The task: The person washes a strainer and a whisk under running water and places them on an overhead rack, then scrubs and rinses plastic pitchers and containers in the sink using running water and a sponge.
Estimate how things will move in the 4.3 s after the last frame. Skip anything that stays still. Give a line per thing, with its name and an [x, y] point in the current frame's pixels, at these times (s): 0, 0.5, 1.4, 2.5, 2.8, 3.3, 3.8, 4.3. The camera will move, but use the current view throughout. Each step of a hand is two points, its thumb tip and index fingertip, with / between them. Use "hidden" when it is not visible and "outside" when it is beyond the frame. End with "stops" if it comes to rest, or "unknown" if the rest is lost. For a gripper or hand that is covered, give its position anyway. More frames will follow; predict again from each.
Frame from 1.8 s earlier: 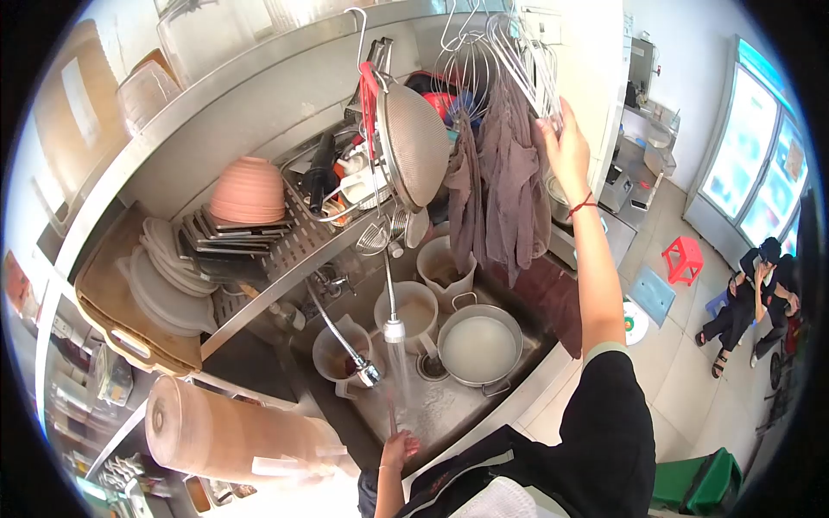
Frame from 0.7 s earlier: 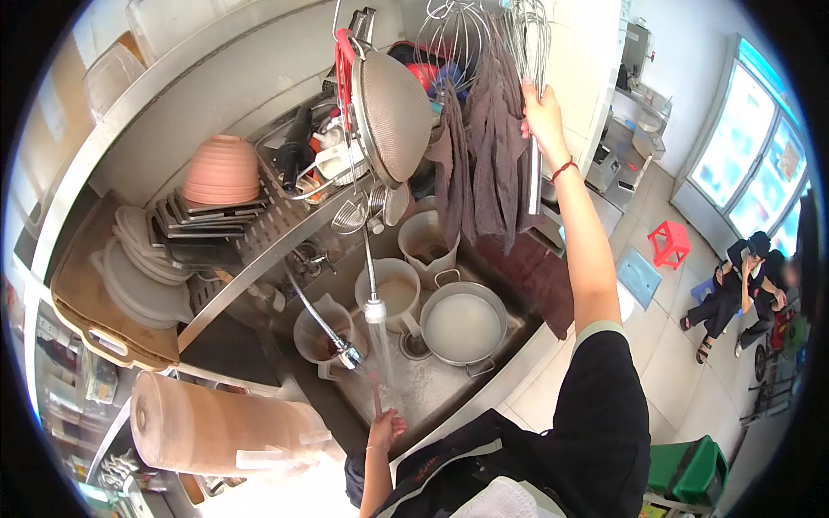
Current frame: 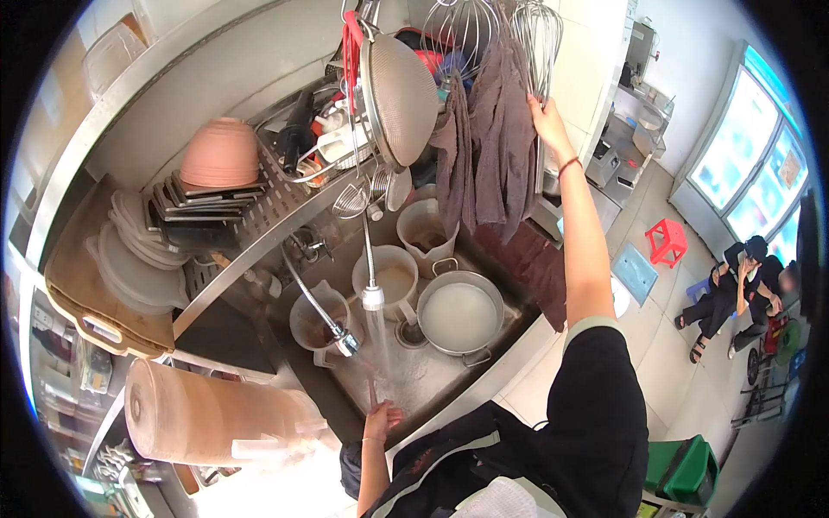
brown hanging cloths: [488, 142] [488, 142] [480, 150] [495, 144] [478, 179] stops
translucent plastic pitcher: [386, 278] [386, 278] [386, 278] [386, 278] [386, 278] [386, 278] [386, 278] [387, 304]
left hand: [389, 402]/[393, 402] [390, 402]/[396, 403] [386, 408]/[391, 409] [387, 406]/[393, 408] [384, 415]/[391, 417] [382, 376]/[387, 377] [373, 388]/[379, 387] [401, 383]/[400, 385]
right hand: [529, 95]/[541, 100] [460, 71]/[467, 59] [465, 4]/[461, 9] [504, 0]/outside [451, 141]/[455, 136] [345, 343]/[335, 334] [388, 281]/[388, 276] [376, 334]/[378, 336]

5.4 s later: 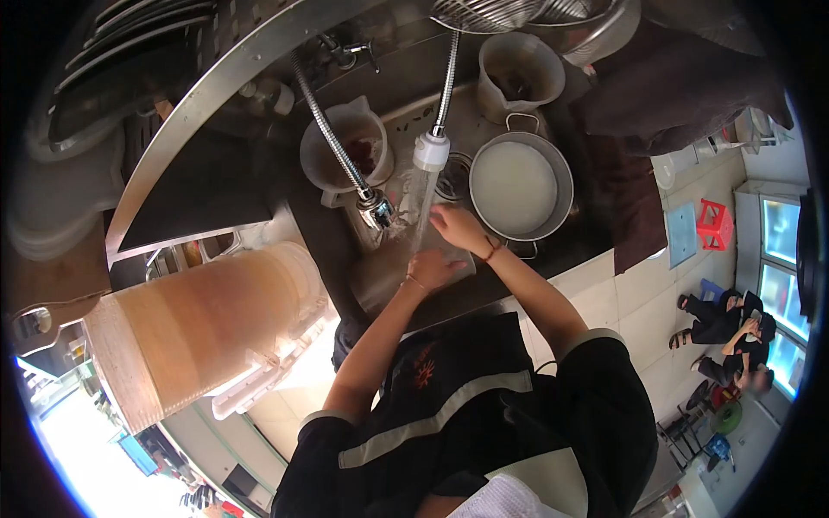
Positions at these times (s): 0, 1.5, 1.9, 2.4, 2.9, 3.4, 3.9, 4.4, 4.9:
pink-handled spatula: hidden [387, 208] [462, 229] [356, 129] hidden hidden hidden hidden hidden
translucent plastic pitcher: [417, 269] [408, 271] [433, 253] [423, 199] [415, 268] [414, 274] [401, 273] [421, 273] [451, 293]
translucent plastic pitcher: [347, 152] [347, 152] [347, 152] [347, 152] [347, 152] [347, 152] [344, 150] [327, 188] [377, 236]
dark red sponge: [361, 154] [361, 154] [361, 154] [361, 154] [361, 154] [361, 154] [361, 154] [371, 188] [382, 230]
flexible faucet with chrome head: [376, 210] [376, 210] [376, 210] [376, 210] [376, 210] [377, 184] [392, 135] stops
left hand: [466, 267]/[445, 263] [440, 289]/[424, 288] [433, 251]/[416, 244] [400, 227]/[397, 232] [398, 297]/[401, 296] [404, 308]/[399, 309] [391, 302]/[387, 296] [384, 263]/[401, 256] [343, 299]/[359, 280]
right hand: [433, 222]/[435, 211] [381, 211]/[376, 208] [442, 201]/[437, 201] [362, 171]/[361, 159] [149, 167]/[155, 124] [389, 194]/[366, 184] [369, 188]/[363, 184] [341, 217]/[330, 215] [410, 300]/[399, 293]

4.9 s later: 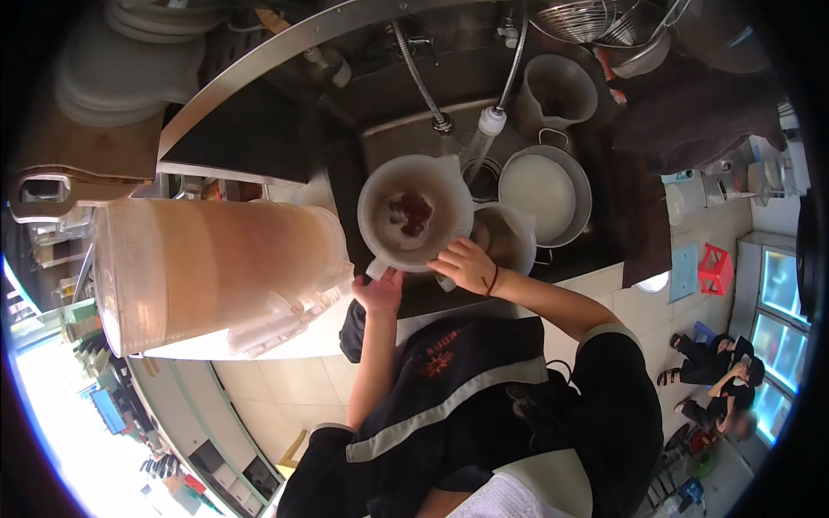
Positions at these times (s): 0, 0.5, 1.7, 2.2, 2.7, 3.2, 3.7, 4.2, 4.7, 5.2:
translucent plastic pitcher: [414, 212] [412, 206] [423, 170] [411, 171] [421, 166] [421, 158] [442, 180] [442, 182] [457, 174] [464, 155]
dark red sponge: [412, 214] hidden hidden [444, 201] [478, 178] [512, 156] [511, 145] [488, 159] [465, 173] [520, 220]
left hand: [369, 268]/[387, 252] [383, 263]/[387, 260] [407, 239]/[403, 234] [396, 240]/[394, 235] [404, 227]/[399, 224] [406, 233]/[404, 234] [379, 219]/[386, 221] [426, 232]/[433, 226] [439, 231]/[440, 225] [454, 223]/[437, 208]
right hand: [441, 273]/[432, 265] [410, 220]/[407, 206] [433, 196]/[425, 182] [447, 212]/[437, 202] [435, 220]/[436, 207] [499, 154]/[523, 129] [516, 150]/[517, 135] [441, 181]/[426, 178] [496, 159]/[464, 151] [522, 216]/[516, 200]

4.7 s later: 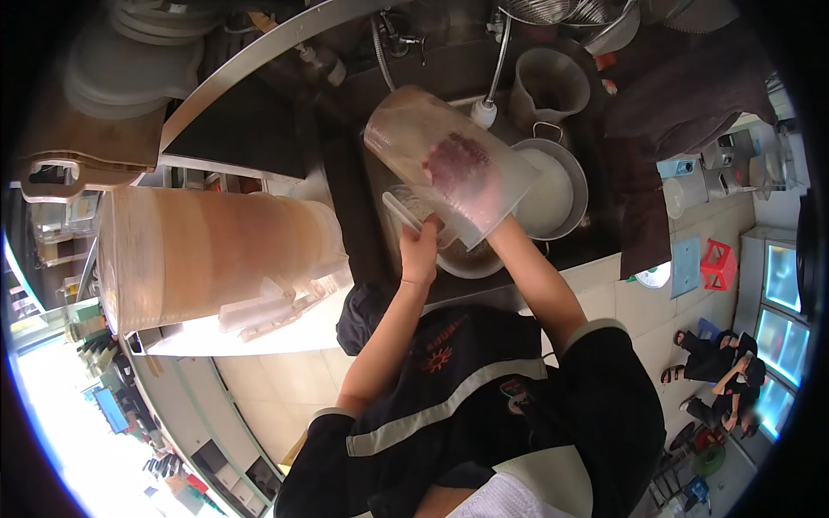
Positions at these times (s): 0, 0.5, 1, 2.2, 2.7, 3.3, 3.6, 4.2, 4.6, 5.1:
translucent plastic pitcher: [469, 253] [469, 253] [469, 253] [469, 253] [469, 253] [469, 253] [469, 253] [469, 253] [469, 253] [466, 227]
translucent plastic pitcher: [447, 164] [452, 145] [445, 144] [436, 144] [425, 161] [421, 161] [423, 152] [395, 133] [381, 123] [382, 123]
dark red sponge: [456, 164] [514, 210] hidden [506, 185] [518, 129] [506, 125] [466, 118] [505, 175] [502, 183] [443, 252]
flexible faucet with white head: [483, 113] [483, 113] [483, 113] [483, 113] [483, 113] [491, 130] [455, 117] stops
left hand: [430, 221]/[431, 215] [443, 212]/[427, 197] [427, 201]/[428, 194] [406, 197]/[394, 183] [393, 203]/[405, 200] [371, 155]/[376, 150] [414, 181]/[418, 182] [399, 162]/[410, 159] [378, 151]/[395, 155] [429, 256]/[436, 257]
right hand: [483, 148]/[450, 141] [510, 201]/[504, 187] [450, 142]/[433, 138] [521, 137]/[500, 145] [511, 105]/[508, 102] [493, 117]/[497, 112] [460, 119]/[471, 105] [495, 170]/[492, 160] [492, 174]/[492, 175] [436, 247]/[435, 240]

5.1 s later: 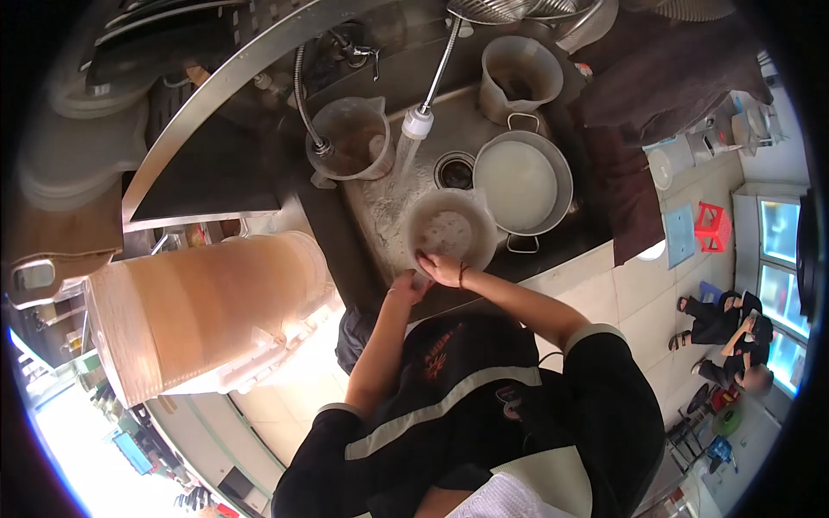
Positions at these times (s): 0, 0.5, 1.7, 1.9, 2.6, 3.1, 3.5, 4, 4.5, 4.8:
translucent plastic pitcher: [451, 233] [428, 230] [439, 215] [432, 214] [414, 222] [417, 226] [434, 234] [393, 243] [396, 258] [379, 253]
translucent plastic pitcher: [519, 76] [519, 76] [519, 76] [519, 76] [519, 76] [519, 76] [519, 76] [515, 75] [467, 103] [432, 159]
dark red sponge: [430, 263] [420, 227] [423, 233] [428, 226] [443, 203] [455, 199] [455, 232] [409, 231] [412, 232] [398, 233]
dark cloth filter bag: hidden hidden hidden hidden hidden hidden hidden [511, 86] [468, 118] [433, 168]
left hand: [418, 268]/[424, 267] [397, 274]/[409, 269] [414, 254]/[420, 248] [407, 255]/[414, 249] [414, 265]/[418, 259] [410, 264]/[413, 258] [393, 272]/[401, 268] [368, 278]/[385, 277] [385, 288]/[386, 291] [381, 285]/[390, 280]
right hand: [422, 259]/[421, 251] [419, 128]/[424, 124] [420, 222]/[412, 225] [425, 245]/[427, 244] [434, 196]/[424, 191] [446, 207]/[442, 211] [451, 210]/[455, 210] [501, 106]/[497, 95] [450, 151]/[448, 138] [441, 207]/[435, 201]

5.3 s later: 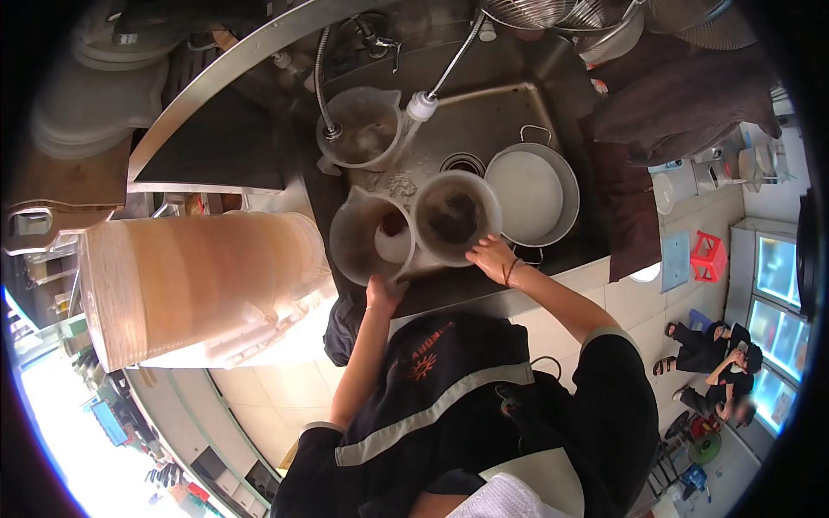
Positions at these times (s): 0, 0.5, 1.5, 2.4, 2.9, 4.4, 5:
translucent plastic pitcher: [374, 240] [365, 207] [375, 219] [382, 218] stops
translucent plastic pitcher: [456, 218] [464, 235] [464, 235] [464, 235] [464, 235] [490, 223] [488, 213]
dark red sponge: [392, 224] [379, 198] [388, 206] stops
two-handled metal pot: [531, 194] [531, 194] [531, 194] [531, 194] [530, 192] [534, 150] [534, 150]
dark cloth filter bag: [453, 216] [459, 240] [453, 238] [451, 245] [441, 236] [461, 282] [434, 265]
left hand: [380, 272]/[390, 264] [386, 235]/[395, 231] [372, 264]/[372, 268] [456, 265]/[455, 255] [430, 255]/[426, 246] [454, 301]/[454, 292] [437, 288]/[437, 280]
right hand: [479, 261]/[476, 259] [480, 265]/[481, 264] [456, 240]/[457, 241] [470, 257]/[470, 254] [548, 232]/[545, 243] [475, 214]/[488, 217] [508, 227]/[510, 225]

